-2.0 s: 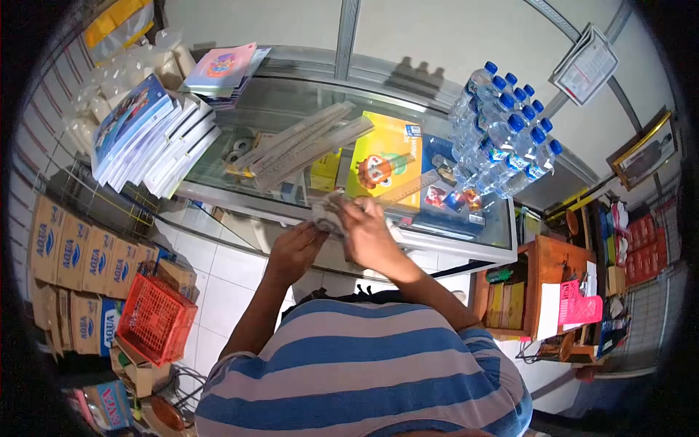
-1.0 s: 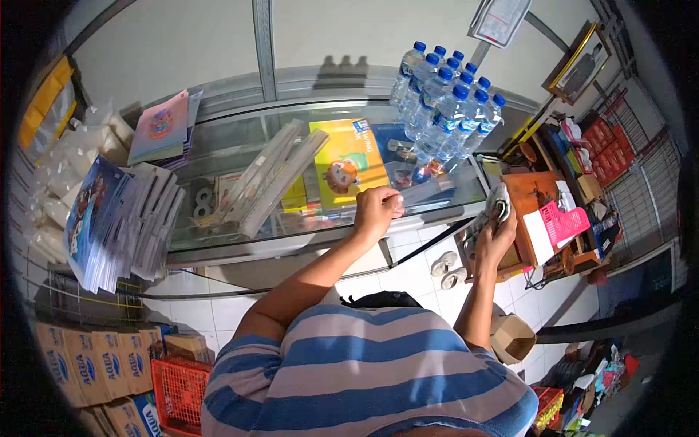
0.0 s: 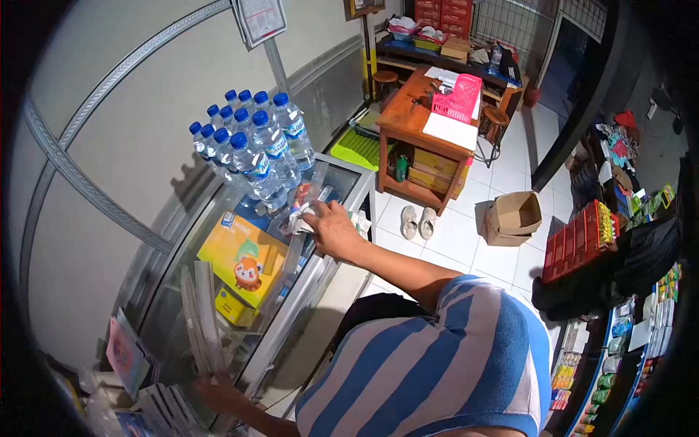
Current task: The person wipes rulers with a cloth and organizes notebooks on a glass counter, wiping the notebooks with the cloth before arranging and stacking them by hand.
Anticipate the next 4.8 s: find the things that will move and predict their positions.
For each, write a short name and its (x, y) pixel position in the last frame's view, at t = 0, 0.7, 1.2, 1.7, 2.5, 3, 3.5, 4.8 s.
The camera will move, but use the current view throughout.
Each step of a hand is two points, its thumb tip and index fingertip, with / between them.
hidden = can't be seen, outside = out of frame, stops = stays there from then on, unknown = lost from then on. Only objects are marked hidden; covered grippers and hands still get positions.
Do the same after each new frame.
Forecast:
white cloth with green stripes: (304, 219) (235, 303) (244, 327) (350, 174) (294, 219) (289, 244) (240, 340) (317, 200)
clear plastic ruler: (210, 326) (242, 297) (233, 303) (285, 226) (273, 245) (273, 245) (273, 245) hidden
clear plastic ruler: hidden hidden hidden hidden (209, 314) (191, 317) (251, 314) (272, 275)
left hand: (214, 372)/(212, 376) (253, 351)/(246, 349) (251, 362)/(248, 362) (276, 285)/(272, 283) (223, 361)/(215, 361) (204, 354)/(195, 356) (252, 362)/(253, 359) (255, 330)/(252, 323)
right hand: (317, 230)/(310, 217) (248, 306)/(239, 299) (260, 328)/(245, 325) (358, 186)/(342, 155) (310, 227)/(290, 212) (301, 250)/(283, 237) (262, 341)/(236, 338) (332, 212)/(306, 188)

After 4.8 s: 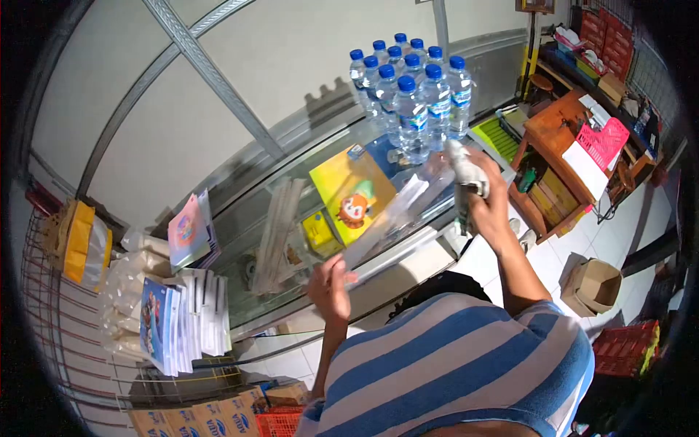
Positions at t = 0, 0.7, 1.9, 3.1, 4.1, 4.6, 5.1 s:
white cloth with green stripes: (466, 177) (496, 174) (319, 256) (530, 177) (360, 253) (345, 242) (322, 252)
clear plastic ruler: (384, 224) (436, 188) (436, 188) hidden hidden hidden hidden
clear plastic ruler: hidden hidden (302, 267) (447, 179) (416, 207) hidden hidden
clear plastic ruler: hidden hidden hidden hidden (278, 239) (280, 241) (337, 250)
left hand: (341, 267)/(342, 259) (360, 224)/(352, 216) (305, 303)/(302, 300) (404, 219)/(402, 211) (261, 288)/(259, 287) (268, 293)/(272, 290) (299, 313)/(305, 310)
right hand: (474, 195)/(462, 161) (503, 194)/(487, 162) (332, 267)/(316, 248) (533, 200)/(528, 168) (382, 264)/(353, 249) (362, 266)/(342, 238) (346, 261)/(330, 241)

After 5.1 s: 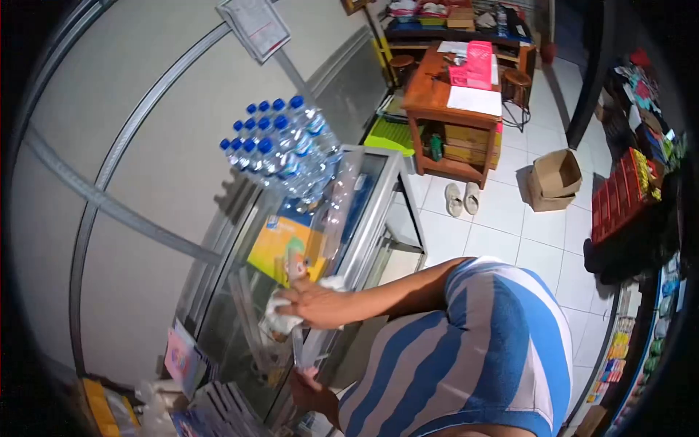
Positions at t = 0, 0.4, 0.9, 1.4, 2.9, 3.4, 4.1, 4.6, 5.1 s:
white cloth with green stripes: (283, 314) (308, 261) (394, 153) (368, 176) (281, 344) (347, 184) (358, 183) (306, 318) (279, 329)
clear plastic ruler: (297, 306) (303, 293) (346, 191) (343, 203) hidden hidden hidden hidden hidden
clear plastic ruler: hidden hidden hidden (246, 316) (296, 340) (316, 248) (333, 213) hidden hidden
clear plastic ruler: hidden hidden hidden hidden (249, 324) (249, 324) (249, 324) (251, 321) (281, 324)
left hand: (301, 373)/(305, 368) (290, 371)/(286, 364) (336, 241)/(333, 231) (283, 332)/(274, 332) (298, 389)/(294, 384) (317, 310)/(311, 307) (286, 310)/(272, 307) (266, 367)/(260, 367) (291, 376)/(292, 368)
right hand: (306, 310)/(283, 301) (342, 262)/(306, 259) (405, 165)/(385, 148) (381, 186)/(364, 168) (300, 338)/(277, 340) (364, 197)/(340, 177) (372, 188)/(349, 175) (321, 310)/(298, 311) (302, 336)/(272, 332)

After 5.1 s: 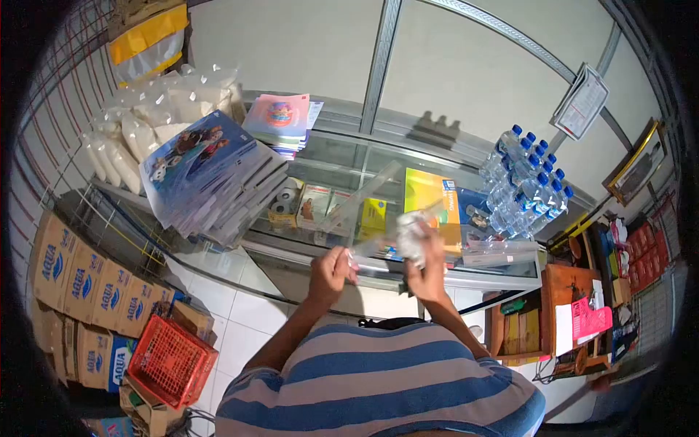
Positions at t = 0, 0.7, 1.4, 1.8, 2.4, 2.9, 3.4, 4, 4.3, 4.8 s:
white cloth with green stripes: (411, 238) (382, 267) (553, 292) (546, 287) (446, 255) (350, 251) (396, 255) (545, 291) (558, 295) (540, 275)
clear plastic ruler: (393, 232) (405, 254) (517, 255) (506, 260) hidden hidden hidden hidden hidden hidden
clear plastic ruler: (358, 197) (358, 197) (358, 197) (358, 197) (364, 191) (372, 236) (388, 256) (509, 253) hidden hidden
left hand: (345, 258)/(352, 255) (353, 283)/(361, 279) (484, 262)/(492, 252) (458, 254)/(468, 238) (331, 225)/(328, 215) (330, 275)/(335, 270) (342, 270)/(346, 265) (486, 261)/(489, 258) (492, 261)/(497, 248) (485, 266)/(479, 249)
right hand: (406, 262)/(407, 233) (413, 278)/(396, 252) (555, 301)/(561, 285) (548, 297)/(552, 280) (458, 273)/(452, 248) (370, 261)/(355, 234) (427, 265)/(416, 239) (555, 291)/(558, 281) (564, 296)/(567, 289) (545, 276)/(547, 268)

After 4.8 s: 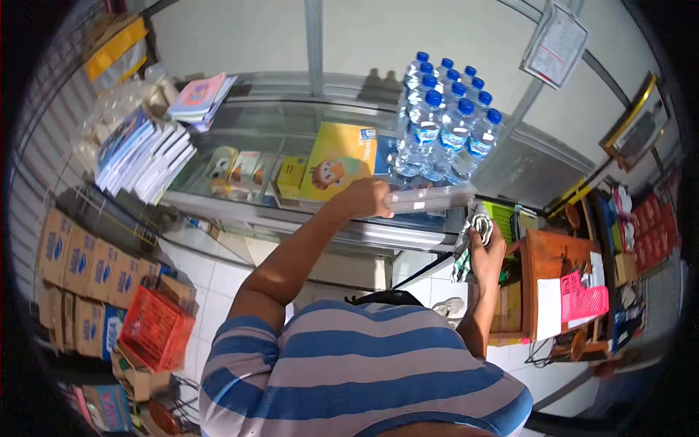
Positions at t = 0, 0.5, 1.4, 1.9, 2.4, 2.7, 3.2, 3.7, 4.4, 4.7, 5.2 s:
white cloth with green stripes: (476, 234) (478, 213) (456, 215) stops
stack of clear plastic rulers: (424, 200) (389, 194) (316, 190) (315, 194) (317, 192) (317, 188) (320, 194) (343, 264) (378, 242) (373, 246) (375, 248)
left hand: (386, 217)/(381, 198) (338, 205)/(340, 193) (270, 193)/(269, 180) (268, 197)/(273, 183) (258, 193)/(270, 172) (259, 190)/(258, 170) (253, 193)/(249, 178) (282, 267)/(279, 257) (328, 227)/(323, 222) (332, 225)/(325, 219) (329, 224)/(319, 218)
right hand: (475, 234)/(480, 223) (478, 218)/(488, 201) (375, 206)/(372, 193) (374, 210)/(370, 195) (375, 207)/(368, 187) (380, 209)/(373, 188) (381, 212)/(372, 192) (400, 269)/(395, 263) (416, 257)/(426, 248) (403, 267)/(414, 255) (402, 275)/(407, 267)

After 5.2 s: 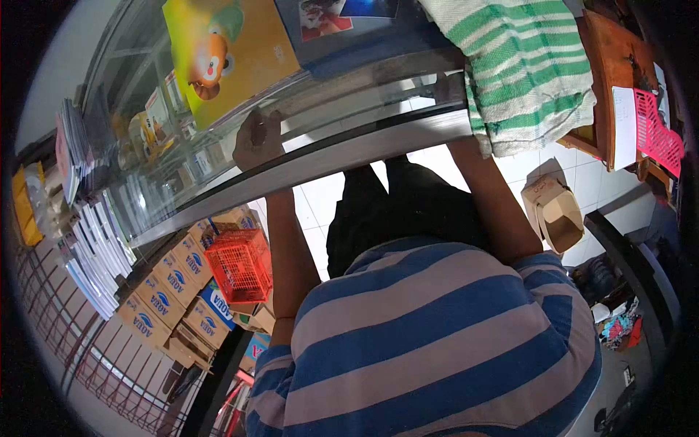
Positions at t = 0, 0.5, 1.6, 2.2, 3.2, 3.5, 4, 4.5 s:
white cloth with green stripes: (522, 71) (522, 71) (522, 71) (522, 71) (522, 71) (522, 71) (139, 162) (117, 216)
left hand: (273, 117)/(255, 114) (278, 115)/(259, 114) (280, 118)/(261, 115) (296, 126)/(266, 107) (289, 176)/(280, 162) (173, 233)/(172, 238) (126, 279)/(125, 284) (99, 303)/(95, 291)
right hand: (429, 111)/(432, 95) (429, 201)/(418, 183) (440, 218)/(421, 186) (432, 206)/(423, 178) (406, 206)/(397, 182) (516, 41)/(553, 28) (168, 184)/(159, 148) (135, 220)/(126, 199)

